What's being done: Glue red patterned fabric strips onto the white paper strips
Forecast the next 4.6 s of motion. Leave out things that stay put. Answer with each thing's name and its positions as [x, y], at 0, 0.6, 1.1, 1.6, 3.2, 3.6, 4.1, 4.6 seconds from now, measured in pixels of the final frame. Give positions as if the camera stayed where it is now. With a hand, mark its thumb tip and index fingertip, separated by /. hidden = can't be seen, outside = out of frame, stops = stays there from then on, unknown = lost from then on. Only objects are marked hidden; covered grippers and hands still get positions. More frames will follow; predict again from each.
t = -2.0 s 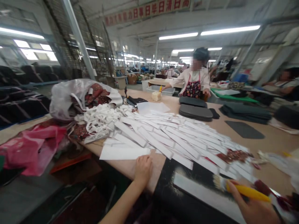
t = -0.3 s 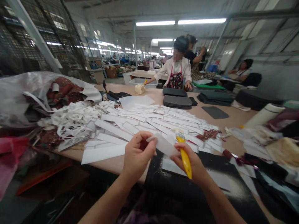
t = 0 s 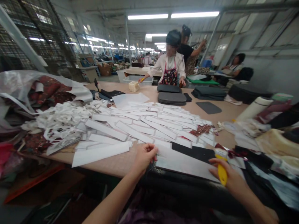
yellow-handled glue brush: [221, 167] [224, 171] [223, 172] [221, 173] outside [184, 156] [173, 156] [165, 146]
white paper strip: [185, 162] [188, 168] stops
left hand: [158, 148]/[156, 150] [159, 162]/[158, 163] stops
right hand: [210, 169]/[210, 163] [215, 172]/[214, 168] [218, 174]/[216, 169] [220, 176]/[213, 169] outside [185, 156]/[182, 158] [169, 157]/[167, 156] [162, 150]/[164, 151]

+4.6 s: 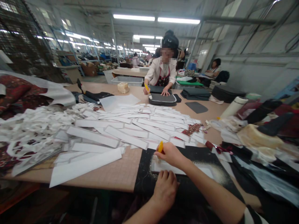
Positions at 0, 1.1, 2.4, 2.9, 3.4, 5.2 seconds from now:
yellow-handled glue brush: [160, 149] [239, 174] [212, 174] hidden hidden [210, 162]
white paper strip: [180, 169] [180, 169] [161, 143] [37, 103] [94, 128] [96, 129]
red patterned fabric strip: hidden hidden [161, 140] [36, 103] hidden hidden
left hand: [177, 181]/[175, 174] [199, 176]/[199, 177] [157, 140]/[158, 139] [33, 102]/[36, 99] [114, 133]/[114, 128] [156, 179]/[160, 177]
right hand: [157, 153]/[159, 155] [229, 173]/[226, 173] [210, 174]/[206, 170] unknown

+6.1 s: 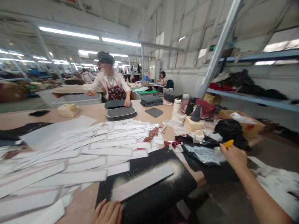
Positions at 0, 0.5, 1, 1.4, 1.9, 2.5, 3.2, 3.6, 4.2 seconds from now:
yellow-handled glue brush: [226, 146] [149, 169] [122, 179] [91, 190] [64, 213] [60, 211] [172, 159] [170, 162] [171, 162]
white paper strip: [44, 215] [44, 215] [44, 215] [44, 215] outside hidden [144, 182] stops
right hand: [217, 146]/[220, 151] [147, 170]/[146, 172] unknown

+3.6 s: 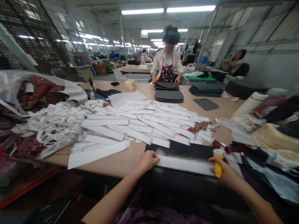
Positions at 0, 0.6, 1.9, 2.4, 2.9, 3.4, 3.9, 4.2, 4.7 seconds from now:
yellow-handled glue brush: [218, 164] [220, 165] [257, 171] outside [183, 154] [165, 156] [162, 148] [236, 161] [257, 185]
right hand: [211, 167]/[209, 162] [220, 171]/[213, 162] [246, 165]/[239, 166] outside [181, 152]/[179, 154] [161, 158]/[160, 157] [159, 150]/[160, 151] [229, 161]/[228, 165] [250, 180]/[246, 181]

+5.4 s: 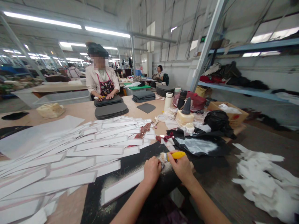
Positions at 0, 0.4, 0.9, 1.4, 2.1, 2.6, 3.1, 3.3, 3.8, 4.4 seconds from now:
yellow-handled glue brush: [173, 156] [171, 164] [180, 156] [164, 160] [155, 164] [155, 162] [155, 162] [155, 162] [155, 163] [156, 160]
white paper strip: [131, 182] [131, 182] [131, 182] [123, 186] [129, 170] [119, 140] [111, 120] [111, 134] stops
red patterned fabric strip: hidden hidden hidden [142, 166] [130, 170] hidden hidden hidden hidden hidden
red patterned fabric strip: hidden hidden hidden [150, 171] [150, 171] [144, 167] [144, 170] [144, 171] [142, 173] [135, 179]
left hand: [158, 163]/[159, 165] [157, 161]/[158, 162] [161, 162]/[161, 165] [143, 161]/[144, 162] [131, 162]/[130, 165] unknown
right hand: [169, 155]/[168, 156] [168, 164]/[169, 166] [176, 154]/[175, 155] [164, 161]/[160, 158] [153, 169]/[151, 163] [152, 168]/[150, 162] unknown

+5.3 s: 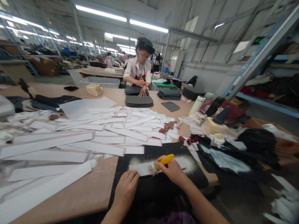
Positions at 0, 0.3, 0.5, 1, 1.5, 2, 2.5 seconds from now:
yellow-handled glue brush: [162, 162] [195, 155] [194, 149] [138, 153] [161, 151] [212, 150] [243, 154]
left hand: [137, 178]/[141, 174] [137, 178]/[141, 175] [138, 178]/[142, 174] [146, 184]/[148, 179] [145, 183]/[147, 177] [144, 185]/[148, 179] [143, 184]/[147, 178]
right hand: [164, 160]/[162, 160] [193, 154]/[193, 156] [188, 152]/[190, 153] [133, 158]/[134, 158] [155, 158]/[156, 158] [209, 147]/[207, 149] [235, 153]/[234, 155]

